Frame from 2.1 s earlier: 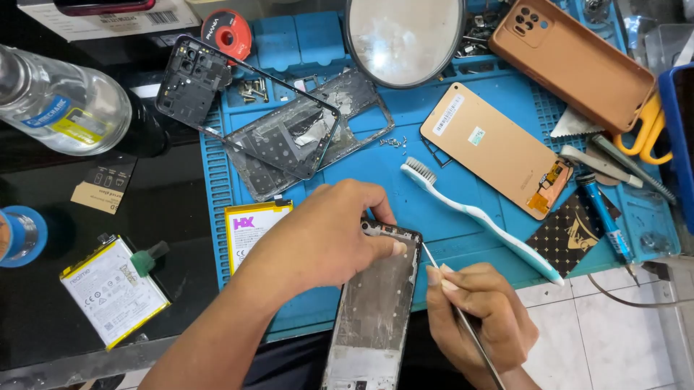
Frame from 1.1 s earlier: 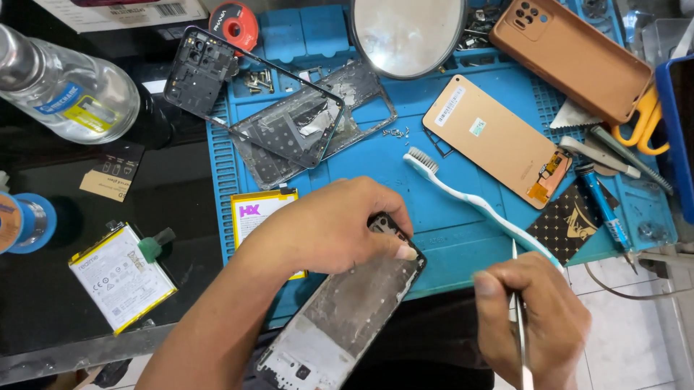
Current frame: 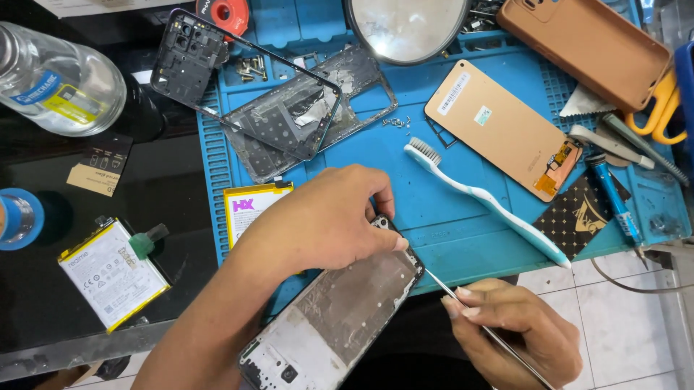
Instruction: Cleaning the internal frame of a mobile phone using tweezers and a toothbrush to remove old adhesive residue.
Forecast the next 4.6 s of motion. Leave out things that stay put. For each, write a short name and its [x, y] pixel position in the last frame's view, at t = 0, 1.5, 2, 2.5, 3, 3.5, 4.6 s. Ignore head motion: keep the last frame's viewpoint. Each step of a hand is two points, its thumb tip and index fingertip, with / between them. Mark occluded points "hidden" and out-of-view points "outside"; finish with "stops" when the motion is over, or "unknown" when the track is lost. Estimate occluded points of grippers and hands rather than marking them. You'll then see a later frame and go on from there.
metal tweezers: [490, 331] [476, 330] [471, 329] [472, 331] [469, 329] [466, 328] [466, 320]
right hand: [443, 305]/[470, 311] [438, 288]/[470, 323] [430, 281]/[456, 317] [431, 287]/[462, 322] [428, 281]/[453, 316] [425, 286]/[453, 320] [425, 289]/[452, 303]

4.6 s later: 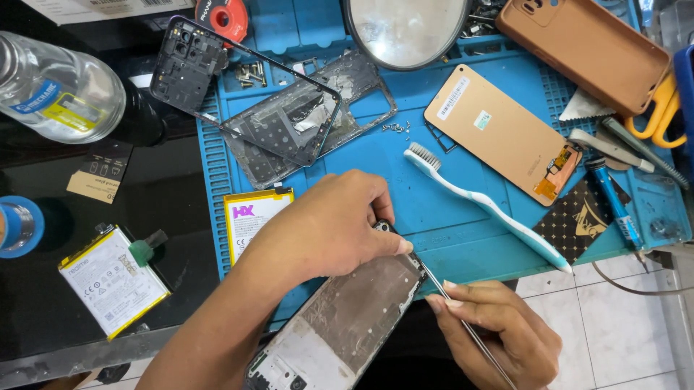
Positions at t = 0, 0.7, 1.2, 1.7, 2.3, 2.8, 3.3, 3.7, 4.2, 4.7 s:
metal tweezers: [466, 325] [475, 334] [468, 333] [474, 335] [490, 333] [486, 338] [471, 340] [468, 336] [472, 341] [468, 333]
right hand: [425, 294]/[452, 308] [433, 288]/[457, 315] [425, 286]/[450, 310] [431, 286]/[454, 312] [435, 281]/[455, 298] [441, 289]/[463, 314] [434, 286]/[456, 321] [427, 286]/[451, 313] [436, 292]/[461, 332] [428, 279]/[454, 314]

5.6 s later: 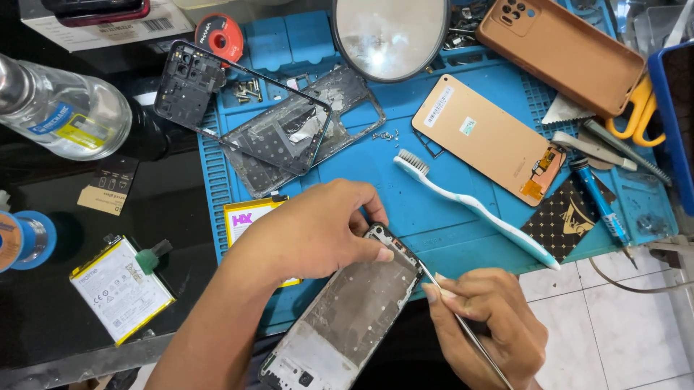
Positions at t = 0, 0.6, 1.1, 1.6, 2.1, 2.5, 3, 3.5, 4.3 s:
metal tweezers: [468, 330] [463, 329] [458, 330] [461, 333] [474, 326] [459, 312] [455, 309] [450, 309] [460, 316]
right hand: [426, 281]/[456, 312] [424, 280]/[446, 313] [425, 280]/[450, 319] [428, 286]/[450, 322] [436, 289]/[456, 303] [421, 278]/[445, 296] [418, 279]/[441, 291] [411, 268]/[430, 288] [420, 270]/[442, 299]

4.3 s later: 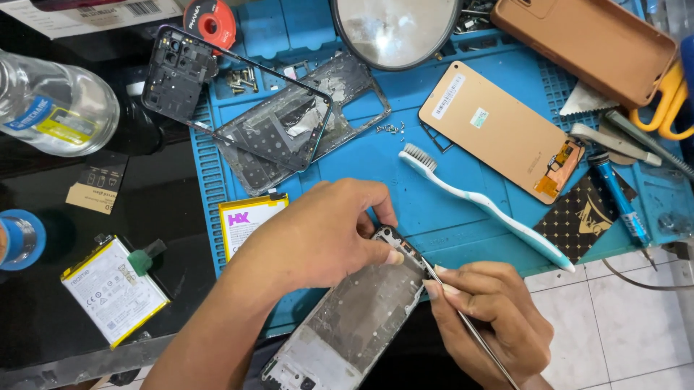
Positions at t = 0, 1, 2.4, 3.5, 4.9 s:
metal tweezers: [470, 325] [485, 330] [468, 319] [468, 321] [463, 313]
right hand: [427, 274]/[450, 306] [432, 286]/[455, 297] [423, 276]/[441, 304] [424, 279]/[445, 299] [413, 273]/[434, 283]

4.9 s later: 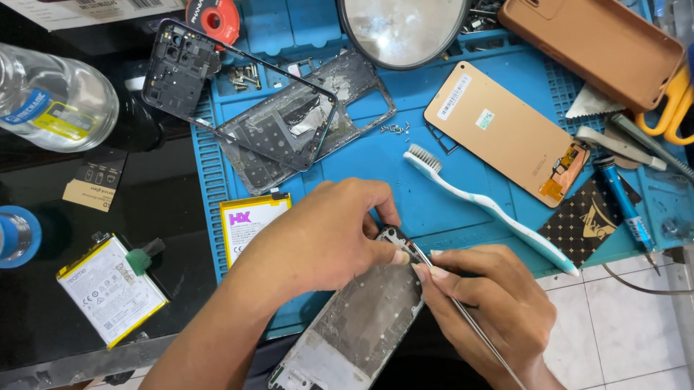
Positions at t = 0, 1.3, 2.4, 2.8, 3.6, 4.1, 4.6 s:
metal tweezers: [467, 315] [497, 327] [490, 307] [514, 316] [491, 324] stops
right hand: [417, 274]/[438, 284] [441, 291]/[470, 299] [462, 261]/[440, 247] [484, 288]/[483, 225] [445, 305]/[462, 302] [444, 306]/[466, 307] [443, 311]/[452, 304]

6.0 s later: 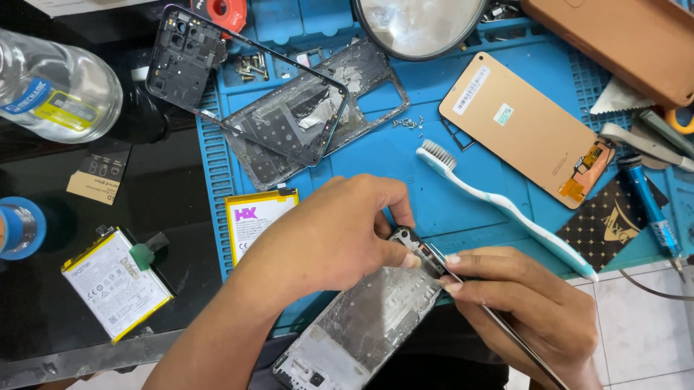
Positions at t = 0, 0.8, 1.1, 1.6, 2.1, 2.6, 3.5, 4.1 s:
right hand: [446, 299]/[453, 292] [433, 284]/[445, 284] [438, 283]/[441, 276] [463, 284]/[450, 268] [460, 285]/[451, 270] [452, 279]/[445, 262] [452, 284]/[446, 266] [453, 288]/[452, 272]

